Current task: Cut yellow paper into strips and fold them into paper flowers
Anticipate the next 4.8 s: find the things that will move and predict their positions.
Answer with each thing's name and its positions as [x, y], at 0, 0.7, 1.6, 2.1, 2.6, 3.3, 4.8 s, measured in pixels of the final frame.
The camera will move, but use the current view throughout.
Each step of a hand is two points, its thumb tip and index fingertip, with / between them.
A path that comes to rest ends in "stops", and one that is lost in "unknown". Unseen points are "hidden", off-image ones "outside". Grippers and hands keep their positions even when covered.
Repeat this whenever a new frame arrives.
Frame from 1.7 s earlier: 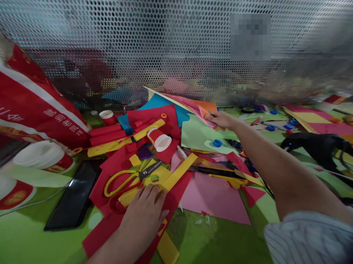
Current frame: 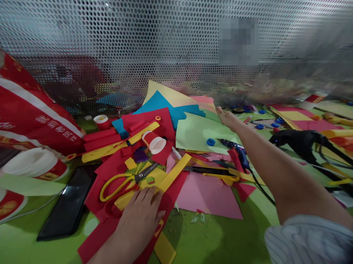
stack of pastel paper sheets: [183, 100] [182, 105] [184, 102] [186, 108] stops
long yellow paper strip: [171, 175] [171, 175] [171, 175] [171, 175] [171, 175] [174, 171] [219, 165]
left hand: [158, 209]/[161, 195] [157, 209]/[160, 194] [157, 208]/[161, 194] [154, 200]/[160, 194] [154, 199]/[153, 190] [156, 193]/[153, 195] [189, 189]/[180, 195]
right hand: [213, 109]/[215, 120] [211, 126]/[209, 129] [214, 118]/[213, 114] [218, 134]/[213, 130] [182, 185]/[178, 182] [172, 191]/[168, 167] [178, 225]/[200, 187]

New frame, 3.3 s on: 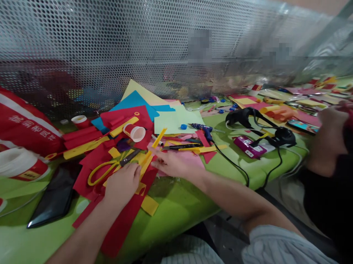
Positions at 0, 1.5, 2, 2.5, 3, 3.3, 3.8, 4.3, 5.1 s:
long yellow paper strip: [152, 150] [174, 130] [173, 129] [172, 131] [168, 130] [165, 129] [161, 130] [161, 129] [155, 130]
left hand: [137, 168]/[136, 173] [153, 147]/[150, 156] [146, 153]/[145, 159] [143, 153]/[145, 148] [143, 152]/[144, 148] [144, 152]/[144, 147] [143, 152]/[143, 147] [141, 152]/[143, 147] [137, 151]/[139, 145]
right hand: [151, 165]/[146, 148] [153, 178]/[160, 143] [160, 162]/[170, 133] [154, 169]/[161, 142] [165, 154]/[166, 132] [165, 150]/[159, 133] [162, 153]/[155, 143] [162, 154]/[155, 145] [173, 142]/[172, 139]

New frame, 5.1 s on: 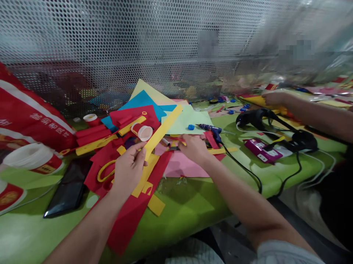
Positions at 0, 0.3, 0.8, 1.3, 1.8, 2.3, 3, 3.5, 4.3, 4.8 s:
long yellow paper strip: [163, 130] [163, 130] [162, 130] [162, 131] [161, 133] [187, 140] [181, 143] [182, 142] [159, 143] [157, 141]
left hand: [145, 150]/[147, 144] [145, 150]/[146, 144] [145, 150]/[146, 144] [145, 150]/[146, 144] [147, 150]/[148, 145] [163, 161]/[162, 168] [161, 162]/[159, 171] [160, 162]/[160, 169] [150, 156]/[149, 163] [148, 155]/[147, 162]
right hand: [181, 142]/[180, 139] [174, 150]/[172, 148] [174, 149]/[174, 145] [170, 154]/[168, 153] [166, 150]/[166, 154] [161, 159]/[165, 157] [167, 149]/[173, 152] [167, 149]/[171, 152] [178, 134]/[180, 133] [195, 122]/[193, 120]

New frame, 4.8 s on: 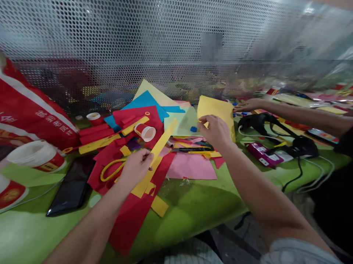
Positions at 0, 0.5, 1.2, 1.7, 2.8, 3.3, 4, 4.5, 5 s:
long yellow paper strip: [162, 142] [163, 140] [162, 139] [162, 138] [149, 129] [152, 157] hidden hidden hidden
yellow paper sheet: [216, 114] [214, 120] [211, 120] [206, 114] hidden [163, 127] [165, 159] [167, 159] [169, 155]
yellow paper sheet: hidden [226, 124] [220, 118] [203, 117] hidden [158, 111] stops
left hand: [154, 155]/[151, 162] [152, 156]/[151, 162] [152, 155]/[151, 161] [152, 155]/[151, 161] [139, 148]/[141, 155] [141, 163]/[138, 166] [158, 196]/[160, 198] [172, 204]/[165, 206] [163, 194]/[157, 203]
right hand: [199, 124]/[198, 122] [203, 137]/[202, 132] [206, 130]/[207, 131] [209, 118]/[208, 120] unknown

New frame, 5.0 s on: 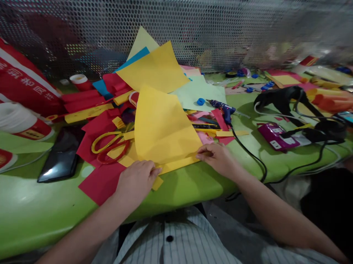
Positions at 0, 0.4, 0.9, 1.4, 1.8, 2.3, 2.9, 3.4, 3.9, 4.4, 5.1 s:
left hand: [156, 169]/[150, 177] [155, 170]/[150, 177] [152, 172]/[160, 164] [153, 175]/[168, 171] [163, 179]/[168, 178] [173, 185]/[171, 171] [168, 188]/[167, 172] [166, 187]/[166, 174] [152, 191]/[157, 182] [153, 184]/[154, 187] [170, 176]/[169, 169]
right hand: [196, 155]/[196, 156] [194, 154]/[196, 153] [194, 155]/[196, 151] [194, 154]/[196, 150] [195, 154]/[195, 148] [180, 184]/[175, 173] [206, 167]/[198, 158] [179, 182]/[172, 173] [202, 169]/[193, 164] [205, 162]/[197, 158] [199, 161]/[193, 157]

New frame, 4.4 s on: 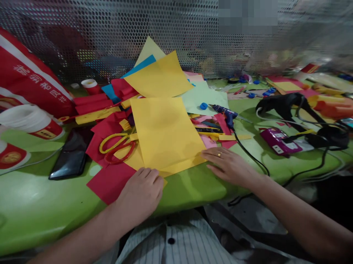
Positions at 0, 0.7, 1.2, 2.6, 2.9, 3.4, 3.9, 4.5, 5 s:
left hand: [158, 184]/[159, 187] [174, 177]/[173, 170] [176, 176]/[173, 170] [162, 162]/[174, 155] [163, 164]/[179, 158] [172, 163]/[175, 160] [168, 167]/[175, 165] [140, 173]/[158, 173] [130, 174]/[149, 176]
right hand: [209, 164]/[201, 160] [203, 163]/[196, 159] [200, 164]/[196, 160] [193, 151]/[188, 148] [193, 152]/[188, 148] [191, 163]/[185, 163] [190, 168]/[183, 165] [210, 159]/[197, 160] [215, 159]/[204, 158]

